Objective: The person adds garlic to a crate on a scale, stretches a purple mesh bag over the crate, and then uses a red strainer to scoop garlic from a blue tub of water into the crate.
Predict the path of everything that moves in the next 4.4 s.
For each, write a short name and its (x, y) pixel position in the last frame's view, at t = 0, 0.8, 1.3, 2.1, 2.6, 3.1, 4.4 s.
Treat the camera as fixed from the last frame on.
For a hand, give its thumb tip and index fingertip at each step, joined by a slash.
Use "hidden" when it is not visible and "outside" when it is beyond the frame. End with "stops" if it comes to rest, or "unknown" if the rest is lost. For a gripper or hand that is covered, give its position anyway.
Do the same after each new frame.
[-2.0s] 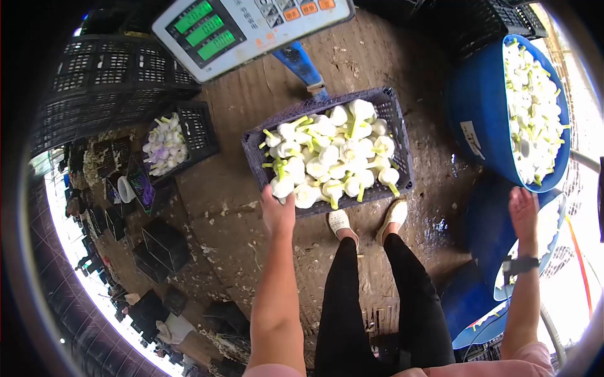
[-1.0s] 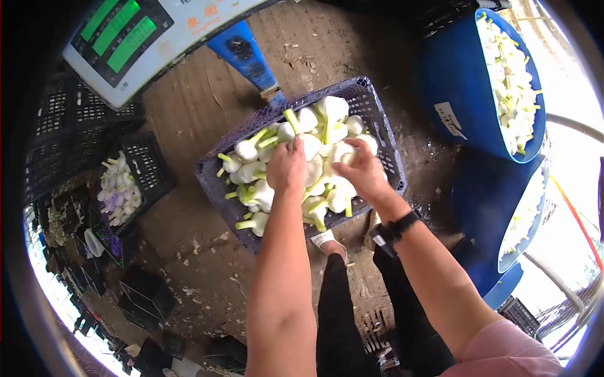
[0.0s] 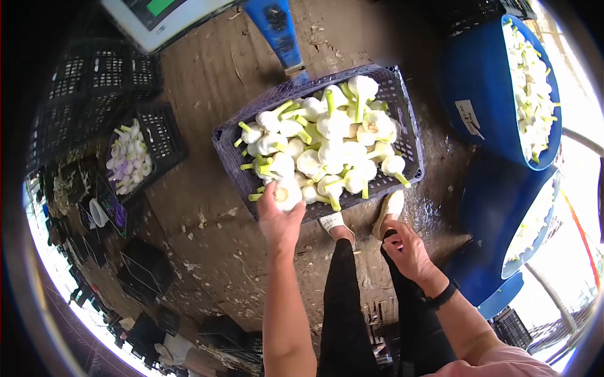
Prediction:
white garlic bulb with stem: (286, 194) (334, 147) hidden hidden hidden hidden hidden
white garlic bulb with stem: (393, 166) (393, 166) (402, 166) (348, 214) (331, 191) (322, 172) hidden
left hand: (300, 205)/(274, 183) (339, 160)/(328, 138) (372, 174)/(360, 152) (351, 309)/(335, 300) (351, 308)/(337, 298) (351, 308)/(337, 298) (246, 178)/(244, 184)
right hand: (389, 246)/(389, 225) (410, 204)/(415, 183) (424, 177)/(421, 172) (372, 226)/(366, 223) (356, 206)/(350, 202) (362, 255)/(364, 236) (401, 113)/(404, 117)

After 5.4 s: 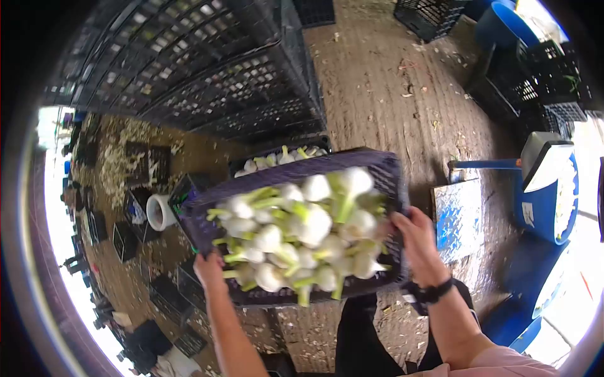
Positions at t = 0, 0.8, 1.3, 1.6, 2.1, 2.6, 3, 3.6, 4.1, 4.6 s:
black plastic crate of garlic: (297, 229) (257, 195) (260, 191) (251, 190) (257, 192) (267, 173) (269, 178) stops
purple mesh bag: (297, 224) (261, 189) (257, 189) (247, 188) (253, 191) (265, 176) stops
black crate of purple mesh bags: (187, 203) (187, 203) (187, 203) (187, 203) (187, 203) (198, 215) (198, 225) (208, 237) stops
white garlic bulb with stem: (310, 224) (251, 183) (250, 170) (237, 177) (244, 177) (272, 161) (264, 168) stops
white garlic bulb with stem: (359, 226) (291, 186) (271, 172) (262, 180) (270, 180) (313, 164) (302, 172) stops
left hand: (215, 250)/(214, 249) (202, 196)/(199, 197) (204, 192)/(207, 195) (191, 205)/(199, 200) (212, 222)/(216, 217) (228, 226)/(218, 224) (214, 247)/(211, 245) (207, 221)/(205, 220) (199, 217)/(198, 217) (222, 301)/(223, 299)
right hand: (395, 215)/(394, 215) (326, 165)/(331, 160) (334, 187)/(339, 181) (353, 193)/(360, 191) (381, 196)/(385, 192) (351, 193)/(355, 182) (347, 191)/(347, 185) (312, 201)/(319, 190) (303, 201)/(311, 196) (358, 194)/(349, 190)

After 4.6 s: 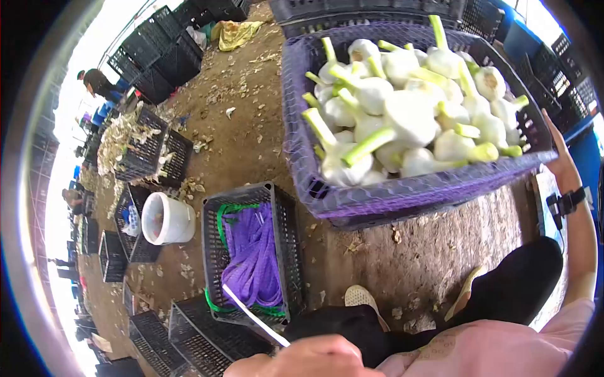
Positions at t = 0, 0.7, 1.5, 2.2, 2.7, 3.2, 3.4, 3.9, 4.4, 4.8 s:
purple mesh bag: (415, 123) (431, 127) (421, 108) (427, 104) (429, 102) (447, 91) (465, 82) (479, 83) (482, 81) (424, 96)
white plastic tie string: (257, 319) (444, 283) stops
white garlic bulb with stem: (444, 64) (444, 64) (444, 64) (444, 64) (444, 64) (444, 64) (449, 61) (443, 56) (466, 74) (466, 74)
left hand: outside (287, 152)/(283, 159) (311, 174)/(282, 173) (302, 198)/(304, 190) (233, 107)/(245, 131) outside (466, 62)/(464, 40) (461, 71)/(453, 40) outside (267, 63)/(276, 92)
right hand: (546, 116)/(533, 118) (545, 143)/(544, 148) (548, 119)/(551, 114) (548, 120)/(554, 117) (547, 126)/(549, 125) (547, 122)/(552, 120) (550, 125)/(555, 122) (552, 124)/(557, 121) (540, 66)/(535, 72) (488, 58)/(491, 65)

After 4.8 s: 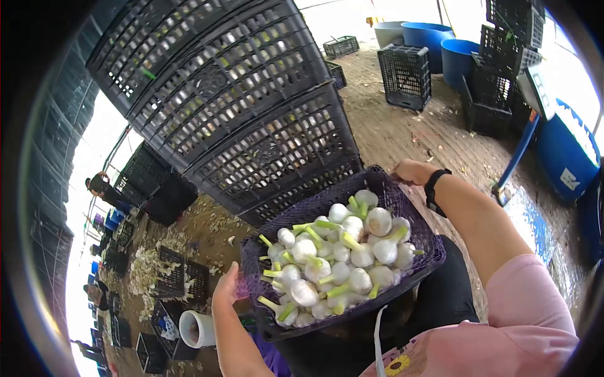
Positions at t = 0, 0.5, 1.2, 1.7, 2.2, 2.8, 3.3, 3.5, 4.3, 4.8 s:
purple mesh bag: (335, 247) (321, 234) (336, 246) (345, 244) (326, 253) (322, 249) (317, 244) (322, 251) (313, 251) (314, 255)
left hand: (236, 262)/(247, 272) (213, 232)/(213, 233) (288, 206)/(265, 190) (305, 190)/(306, 190) (278, 208)/(266, 197) (312, 220)/(286, 203) (296, 227)/(288, 212) (319, 230)/(284, 201) (317, 246)/(314, 236) (295, 251)/(279, 221)
right hand: (389, 174)/(393, 181) (343, 172)/(346, 175) (326, 183)/(330, 182) (363, 172)/(346, 155) (307, 216)/(307, 202) (306, 211)/(300, 210) (344, 220)/(325, 172) (331, 228)/(324, 218) (328, 251)/(296, 221) (312, 244)/(301, 236)

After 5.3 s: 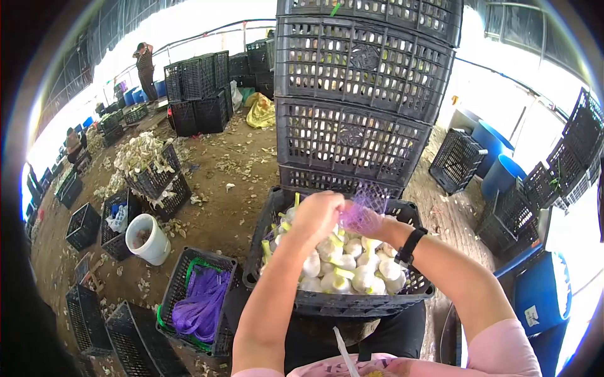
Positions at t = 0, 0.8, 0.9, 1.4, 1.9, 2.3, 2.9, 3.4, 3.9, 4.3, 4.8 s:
purple mesh bag: (351, 238) (346, 236) (344, 237) (341, 239) (343, 240) (331, 240) (340, 239) (371, 254) (365, 257) (356, 249) (339, 235)
white plastic tie string: (345, 352) (345, 352) (334, 327) (297, 217) (314, 219) hidden hidden hidden hidden hidden hidden
left hand: (336, 211)/(339, 208) (312, 221)/(330, 214) outside/(364, 356) (305, 212)/(305, 214) (326, 229)/(317, 213) (360, 279)/(356, 279) (377, 267)/(377, 262) (416, 250)/(415, 240) (408, 280)/(404, 273) (426, 230)/(422, 236) (302, 196)/(302, 202)
right hand: (341, 226)/(336, 216) (339, 224)/(332, 226) (339, 223)/(333, 226) (338, 223)/(328, 217) (342, 224)/(333, 225) (331, 231)/(330, 230) (337, 240)/(331, 238) (333, 245)/(329, 239) (321, 249)/(319, 242) (326, 249)/(326, 242) (332, 227)/(326, 228)

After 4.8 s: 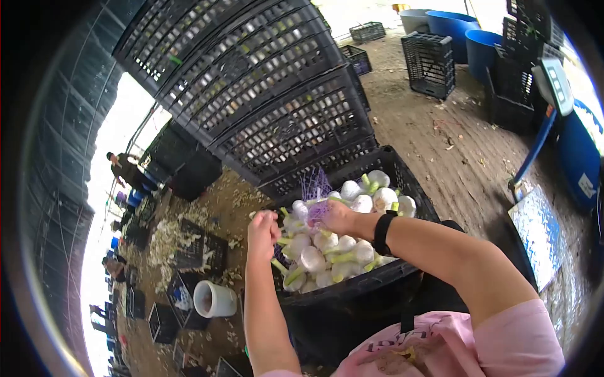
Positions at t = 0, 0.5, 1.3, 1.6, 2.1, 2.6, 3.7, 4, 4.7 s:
purple mesh bag: (323, 224) (319, 239) (324, 240) (326, 242) (323, 238) (327, 238) (314, 239) (324, 232) (282, 266)
left hand: (270, 214)/(273, 218) (377, 262)/(381, 256) (293, 222)/(292, 217) (313, 220)/(313, 222) (304, 211)/(308, 208) (327, 214)/(326, 220) (310, 217)/(309, 212) (309, 220)/(307, 218) (302, 307)/(285, 298)
right hand: (312, 222)/(309, 225) (318, 235)/(316, 227) (338, 229)/(322, 226) (335, 231)/(325, 232) (326, 223)/(318, 221) (306, 208)/(300, 203) (317, 215)/(315, 220) (321, 211)/(322, 212) (334, 177)/(328, 169)

